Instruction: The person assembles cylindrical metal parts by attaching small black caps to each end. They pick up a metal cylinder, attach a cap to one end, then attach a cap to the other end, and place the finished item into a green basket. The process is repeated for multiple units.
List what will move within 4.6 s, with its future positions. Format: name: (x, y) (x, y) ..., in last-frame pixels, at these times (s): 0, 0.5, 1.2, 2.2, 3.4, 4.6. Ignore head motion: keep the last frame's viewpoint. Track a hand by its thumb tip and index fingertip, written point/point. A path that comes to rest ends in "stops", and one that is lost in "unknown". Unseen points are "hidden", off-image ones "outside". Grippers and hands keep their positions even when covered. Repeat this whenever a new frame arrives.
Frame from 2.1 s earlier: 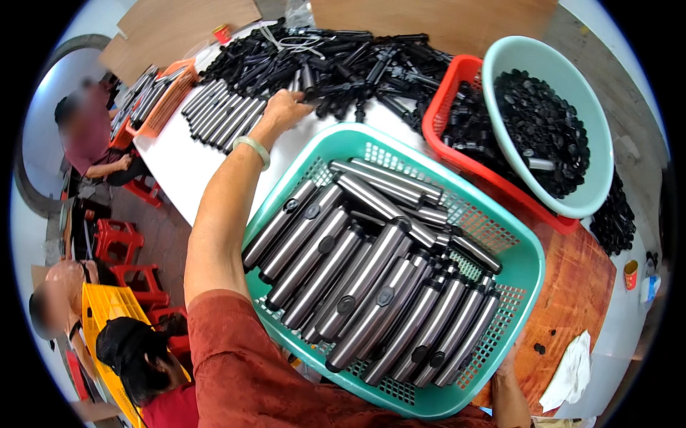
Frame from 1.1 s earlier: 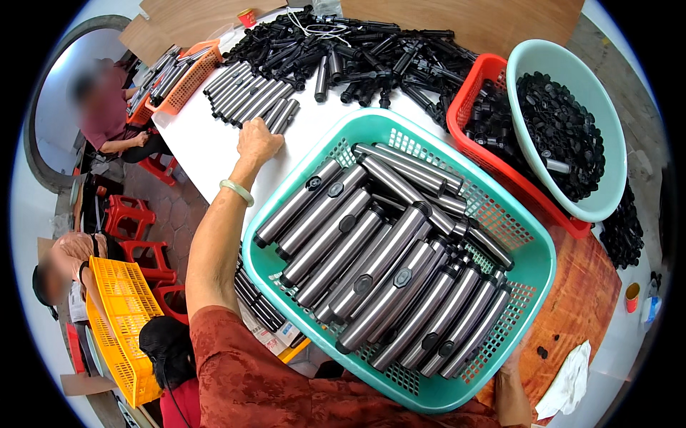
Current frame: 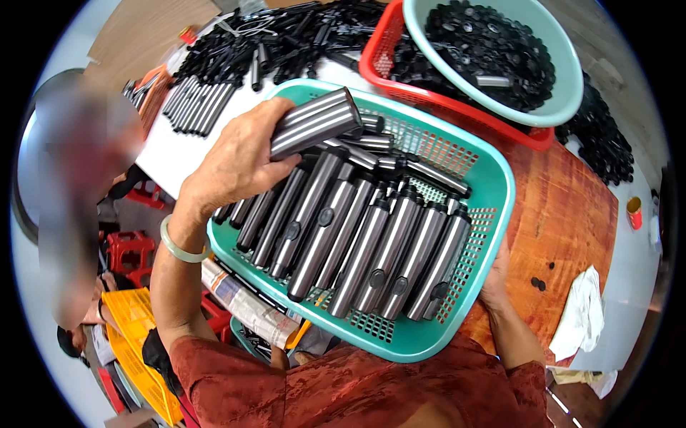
bunch of black-capped metal cylinders: (313, 124) (279, 181) (278, 197) stops
bunch of black-capped metal cylinders: hidden hidden hidden (239, 103) (233, 108) (386, 231)
left hand: (289, 159)/(290, 114) (294, 220)/(259, 176) (251, 103)/(243, 100) (236, 125)/(229, 117) (228, 126)/(218, 126) (385, 292)/(376, 225)
right hand: (470, 246)/(482, 214) (471, 245)/(479, 214) (472, 244)/(483, 214) (480, 251)/(485, 228) (489, 254)/(492, 238) (467, 244)/(475, 213)

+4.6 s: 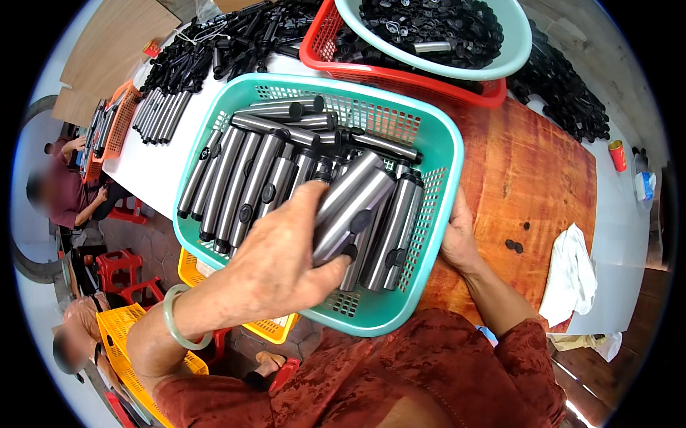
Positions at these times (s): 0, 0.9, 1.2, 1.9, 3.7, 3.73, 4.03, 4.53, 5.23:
green perforated plastic basket: (322, 201) (328, 202) (325, 202) (320, 197) (336, 197) (335, 197) (331, 198) (321, 195) (320, 199)
bunch of black-capped metal cylinders: (349, 210) (390, 219) (395, 220) (384, 220) (376, 223) stops
bunch of black-capped metal cylinders: hidden hidden hidden (157, 128) (186, 114) (187, 116) (194, 117) (186, 121) (313, 214)
left hand: (333, 259)/(319, 195) (390, 269)/(368, 214) (391, 271)/(369, 209) (345, 289)/(376, 240) (182, 138)/(176, 130) (184, 141)/(176, 132) (193, 135)/(181, 132) (190, 146)/(184, 143) (296, 262)/(277, 200)
right hand: (428, 210)/(432, 178) (425, 208)/(423, 190) (427, 209)/(425, 189) (430, 207)/(428, 183) (468, 221)/(463, 220) (467, 221)/(462, 220) (462, 219)/(458, 216) (435, 219)/(438, 196) (428, 207)/(423, 181)

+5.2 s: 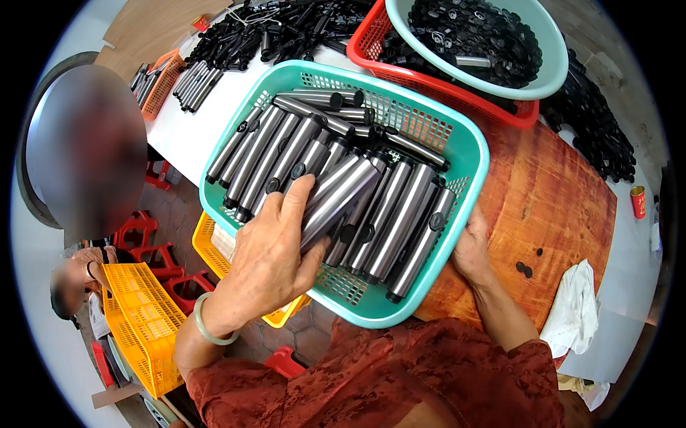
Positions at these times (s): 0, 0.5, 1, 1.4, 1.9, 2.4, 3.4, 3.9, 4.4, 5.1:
bunch of black-capped metal cylinders: (337, 200) (354, 201) (357, 201) (355, 201) (361, 198) (356, 208) (356, 208) (356, 208) (356, 208) (361, 203)
left hand: (311, 242)/(305, 178) (358, 245)/(342, 185) (365, 260)/(349, 206) (356, 254)/(348, 206) (372, 260)/(352, 205) (313, 284)/(259, 200) (256, 230)/(240, 161) (256, 227)/(250, 161) (273, 250)/(244, 169) (335, 273)/(339, 220)

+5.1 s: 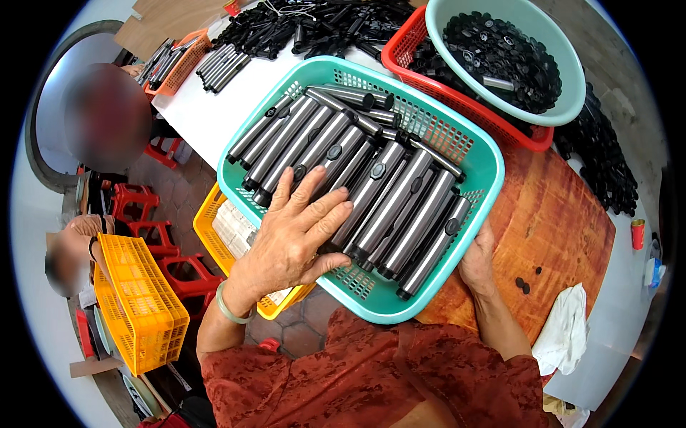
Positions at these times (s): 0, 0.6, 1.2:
bunch of black-capped metal cylinders: (381, 201) (380, 193) (376, 187)
left hand: (348, 266)/(360, 214) (331, 234)/(346, 200) (366, 268)/(359, 199)

